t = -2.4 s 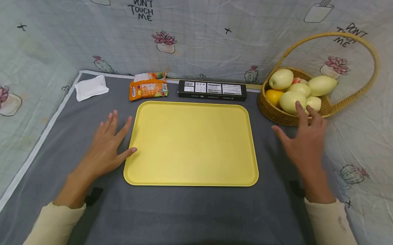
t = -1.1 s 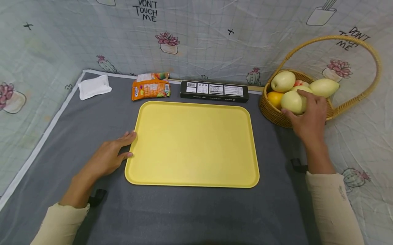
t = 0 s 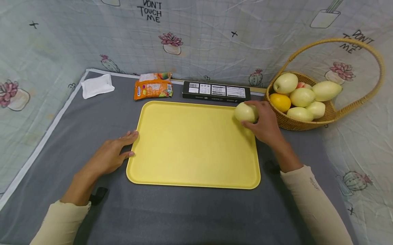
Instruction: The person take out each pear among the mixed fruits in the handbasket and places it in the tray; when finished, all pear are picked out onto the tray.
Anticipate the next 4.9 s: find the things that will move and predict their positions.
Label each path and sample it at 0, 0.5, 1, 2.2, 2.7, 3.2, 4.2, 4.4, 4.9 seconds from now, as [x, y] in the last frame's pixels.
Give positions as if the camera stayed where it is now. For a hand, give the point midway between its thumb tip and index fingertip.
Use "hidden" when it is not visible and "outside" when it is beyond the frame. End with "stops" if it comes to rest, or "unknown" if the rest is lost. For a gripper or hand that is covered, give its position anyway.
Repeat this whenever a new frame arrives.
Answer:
pale green pear: [286, 84] [286, 84] [286, 84] [285, 82] [285, 82] [272, 84] [215, 109] [213, 110] [211, 110]
right hand: [243, 113] [239, 112] [244, 111] [284, 76] [284, 77] [270, 80] [210, 109] stops

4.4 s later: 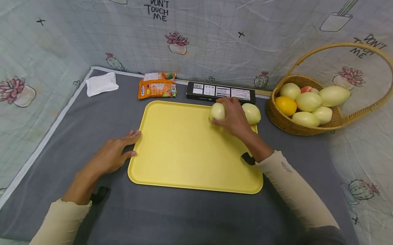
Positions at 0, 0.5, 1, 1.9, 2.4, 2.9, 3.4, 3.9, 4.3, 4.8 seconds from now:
pale green pear: [308, 101] [308, 101] [308, 101] [308, 101] [307, 101] [306, 95] [277, 89] [225, 98] [190, 105] [180, 109]
right hand: [213, 111] [214, 112] [242, 102] [308, 94] [306, 93] [306, 87] [274, 82] [220, 93] [185, 101] [175, 104]

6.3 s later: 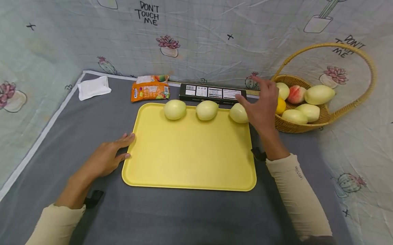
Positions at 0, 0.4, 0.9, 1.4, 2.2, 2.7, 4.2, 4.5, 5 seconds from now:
pale green pear: [319, 95] [319, 95] [318, 93] [318, 93] [267, 88] [216, 93] [146, 109] [152, 110] [152, 110]
right hand: [243, 85] [293, 81] [318, 84] [316, 86] [265, 85] [211, 93] [140, 110] [149, 105] [218, 94]

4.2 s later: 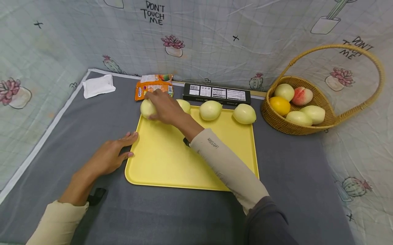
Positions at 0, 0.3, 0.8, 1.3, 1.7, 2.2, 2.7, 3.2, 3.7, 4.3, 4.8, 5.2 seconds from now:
pale green pear: [299, 118] [299, 118] [299, 118] [299, 118] [299, 118] [294, 117] [295, 112] [259, 128] [245, 138] [243, 131] stops
right hand: [144, 109] [153, 104] [223, 95] [289, 100] [299, 110] [292, 113] [293, 105] [256, 125] [240, 136] [260, 124] [303, 103] [306, 106]

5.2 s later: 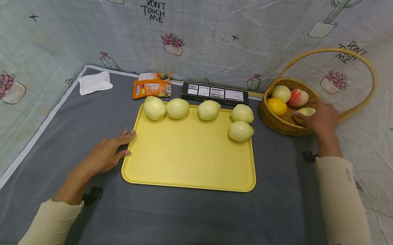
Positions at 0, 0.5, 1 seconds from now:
pale green pear: [305, 115] [301, 113] [295, 103]
right hand: [302, 108] [300, 109] [293, 100]

